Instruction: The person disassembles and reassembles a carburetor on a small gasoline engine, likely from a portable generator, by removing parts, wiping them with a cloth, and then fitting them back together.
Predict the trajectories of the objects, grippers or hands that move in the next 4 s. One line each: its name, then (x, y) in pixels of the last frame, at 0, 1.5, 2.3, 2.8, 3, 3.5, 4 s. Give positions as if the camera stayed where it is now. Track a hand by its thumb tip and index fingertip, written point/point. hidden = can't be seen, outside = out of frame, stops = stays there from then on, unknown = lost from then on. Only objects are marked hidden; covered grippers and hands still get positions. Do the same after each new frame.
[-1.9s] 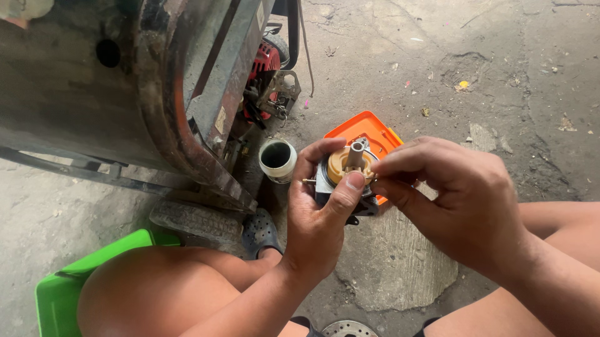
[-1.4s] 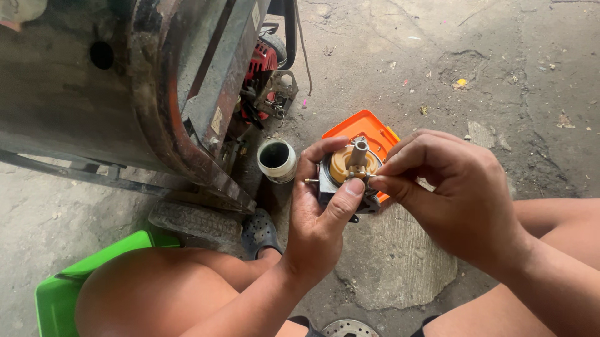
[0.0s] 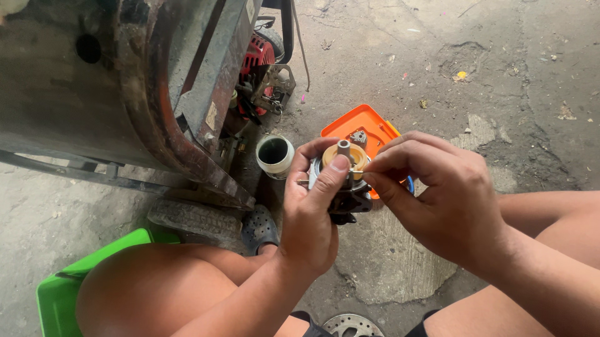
carburetor with yellow float: (342, 181) (345, 180) (340, 180) (325, 184) (321, 187) (314, 195) (312, 189)
left hand: (338, 161)/(333, 141) (327, 160)/(332, 143) (314, 155)/(326, 139) (287, 158)/(315, 148) (284, 162)/(313, 152) (277, 170)/(306, 161) (306, 187)/(301, 162)
right hand: (372, 177)/(378, 171) (370, 171)/(371, 161) (364, 174)/(364, 154) (346, 207)/(339, 139) (340, 207)/(334, 148) (330, 216)/(325, 152) (325, 203)/(323, 158)

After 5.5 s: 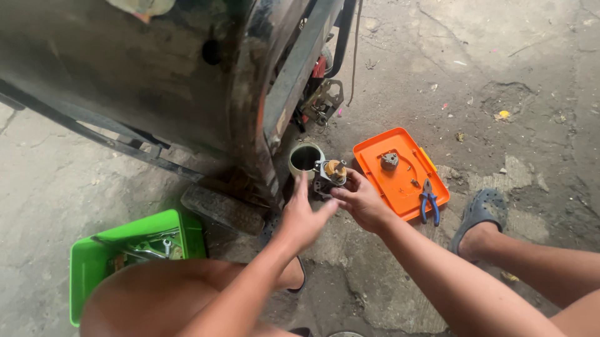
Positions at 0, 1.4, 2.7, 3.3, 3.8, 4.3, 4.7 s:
carburetor with yellow float: (331, 178) (310, 173) (307, 154) (311, 153) (309, 154) (304, 156) (298, 154)
left hand: (336, 203)/(300, 167) (288, 135)/(293, 141) (292, 138)/(289, 138) (291, 140)/(288, 138) (293, 143)/(289, 138) (300, 149)/(295, 140) (301, 168)/(289, 150)
right hand: (335, 189)/(334, 169) (313, 180)/(310, 170) (313, 158)/(305, 154) (318, 157)/(311, 153) (314, 157)/(308, 152) (305, 160)/(300, 155) (302, 162)/(297, 154)

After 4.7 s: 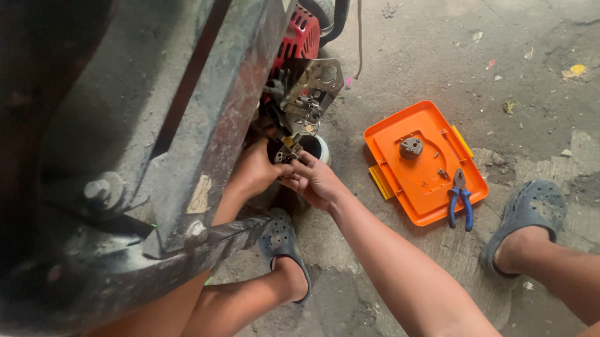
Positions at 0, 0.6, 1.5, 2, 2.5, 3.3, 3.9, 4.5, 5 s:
left hand: (290, 170)/(275, 146) (291, 168)/(275, 144) (290, 168)/(275, 145) (289, 170)/(276, 146) (286, 169)/(275, 144) (285, 170)/(277, 132) (285, 172)/(276, 133) (285, 170)/(274, 144) (286, 170)/(274, 145)
right hand: (291, 163)/(286, 149) (294, 160)/(291, 153) (305, 171)/(301, 172) (303, 176)/(302, 174) (310, 187)/(310, 185) (320, 193)/(321, 191) (307, 175)/(305, 175) (308, 190)/(307, 188) (315, 195)/(315, 195)

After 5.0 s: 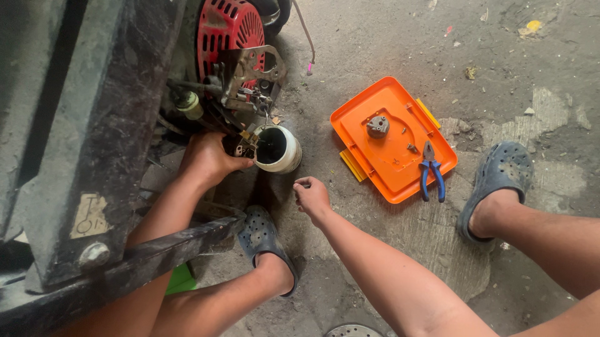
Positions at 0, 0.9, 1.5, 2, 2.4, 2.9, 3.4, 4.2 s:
right hand: (295, 185)/(295, 185) (297, 186)/(297, 186) (299, 188)/(299, 187) (300, 189)/(299, 188) (300, 189)/(300, 188) (299, 188)/(299, 187) (299, 188)/(299, 187) (271, 168)/(269, 169)

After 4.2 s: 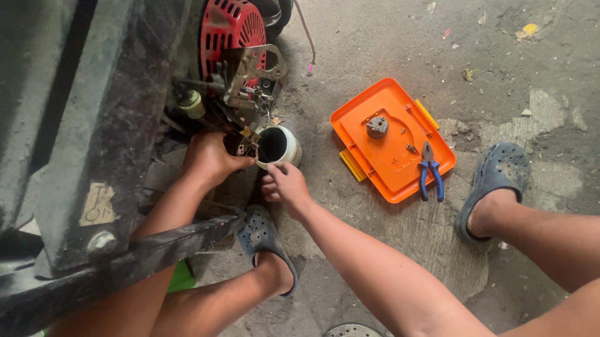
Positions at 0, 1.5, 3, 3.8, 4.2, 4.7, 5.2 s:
carburetor with yellow float: (244, 144) (244, 145) (235, 150) stops
left hand: (252, 162)/(237, 135) (255, 158)/(239, 137) (226, 132)/(219, 135) (223, 129)/(217, 132) stops
right hand: (271, 166)/(269, 167) (259, 148)/(245, 157) (245, 136)/(230, 138) (243, 132)/(229, 136) stops

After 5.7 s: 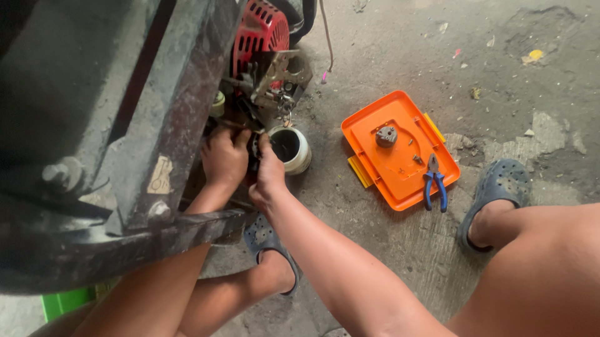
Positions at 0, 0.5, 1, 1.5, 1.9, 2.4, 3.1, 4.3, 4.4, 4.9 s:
carburetor with yellow float: (255, 150) (256, 150) (250, 148) (251, 149) (256, 151) (256, 151) (249, 149) (255, 152) (257, 165) (266, 154)
black fuel hose: (230, 124) (231, 124) (228, 126) (227, 126) (230, 128) (231, 128) (225, 126) (217, 121) (220, 122) (223, 125)
left hand: (248, 129)/(242, 129) (249, 131)/(247, 128) (240, 129)/(238, 130) (243, 129)/(238, 130) (247, 131)/(245, 127) (249, 131)/(247, 127) (240, 127)/(236, 126) (229, 119)/(234, 126) (230, 116)/(231, 120) (242, 123)/(242, 130)
right hand: (266, 136)/(252, 137) (266, 131)/(252, 136) (261, 133)/(245, 138) (261, 134)/(247, 138) (265, 132)/(252, 137) (266, 131)/(252, 136) (259, 132)/(245, 139) (272, 138)/(251, 141) (270, 147)/(253, 154) (278, 134)/(263, 147)

